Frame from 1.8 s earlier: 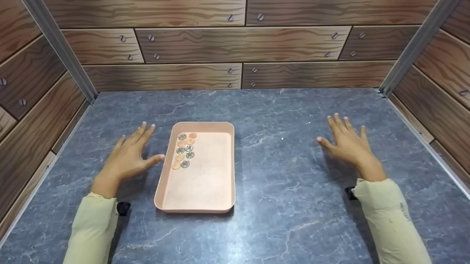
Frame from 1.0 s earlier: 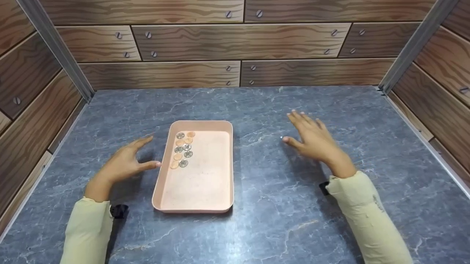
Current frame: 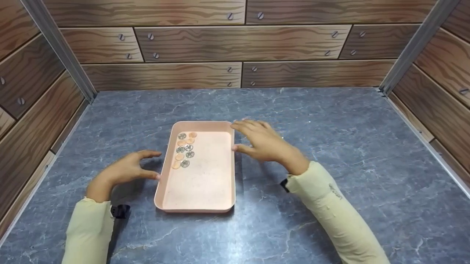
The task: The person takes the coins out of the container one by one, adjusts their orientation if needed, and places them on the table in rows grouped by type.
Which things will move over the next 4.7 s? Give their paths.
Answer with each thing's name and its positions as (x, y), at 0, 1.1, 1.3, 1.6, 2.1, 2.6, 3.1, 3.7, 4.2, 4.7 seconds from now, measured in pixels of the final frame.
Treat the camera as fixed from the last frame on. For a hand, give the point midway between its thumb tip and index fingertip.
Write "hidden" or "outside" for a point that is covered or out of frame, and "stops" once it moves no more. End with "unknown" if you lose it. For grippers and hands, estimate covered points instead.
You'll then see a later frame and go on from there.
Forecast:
right hand: (238, 140) (204, 149) (201, 150) (194, 152) (191, 150) (185, 150) (184, 157) (192, 163) (194, 168) (194, 167)

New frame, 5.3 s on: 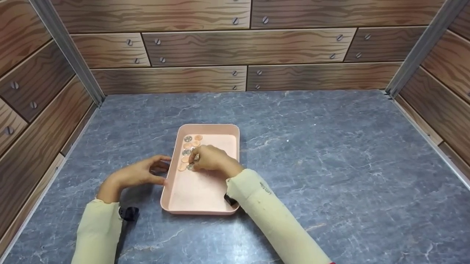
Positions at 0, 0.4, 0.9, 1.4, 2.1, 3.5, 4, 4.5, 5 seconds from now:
silver coin: (191, 167) (191, 167) (192, 166) (193, 165) (189, 157) (251, 126) (261, 134) (261, 141) (261, 144)
right hand: (201, 169) (201, 170) (202, 168) (202, 168) (199, 159) (256, 130) (267, 138) (269, 146) (269, 149)

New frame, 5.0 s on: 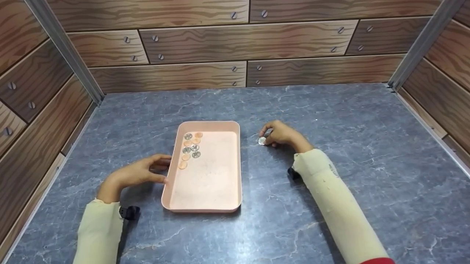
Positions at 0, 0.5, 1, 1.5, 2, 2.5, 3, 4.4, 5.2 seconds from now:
right hand: (270, 145) (269, 146) (269, 146) (268, 138) (257, 134) (240, 132) (223, 133) (195, 150) (194, 160)

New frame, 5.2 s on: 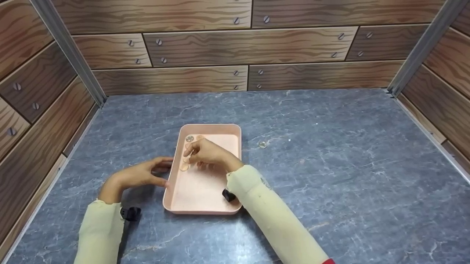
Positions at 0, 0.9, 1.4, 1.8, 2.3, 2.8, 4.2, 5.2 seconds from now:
copper coin: (184, 167) (184, 167) (184, 169) (185, 170) (186, 170) (187, 169) (185, 168) (191, 144)
right hand: (195, 162) (194, 170) (195, 171) (194, 173) (197, 172) (197, 171) (195, 170) (200, 146)

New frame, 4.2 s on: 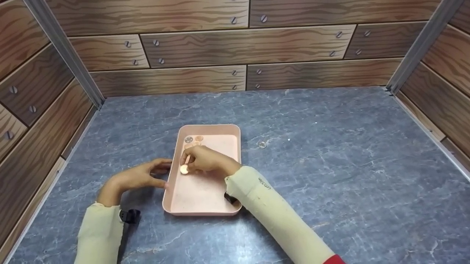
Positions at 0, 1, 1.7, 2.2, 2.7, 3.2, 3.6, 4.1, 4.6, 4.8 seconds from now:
copper coin: (184, 169) (190, 145) (207, 140) (224, 143) (251, 146) (263, 154) (267, 157) (266, 161) stops
right hand: (195, 171) (199, 147) (214, 143) (231, 146) (256, 149) (269, 157) (273, 160) (272, 163) stops

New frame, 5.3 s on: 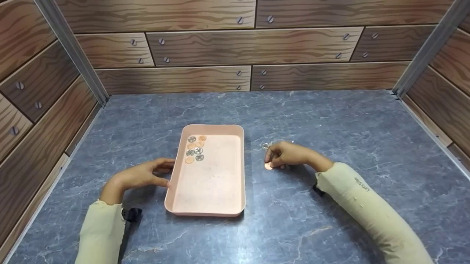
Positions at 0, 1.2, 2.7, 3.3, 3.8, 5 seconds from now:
right hand: (274, 168) (262, 144) (210, 144) (209, 145) (207, 150) (209, 160)

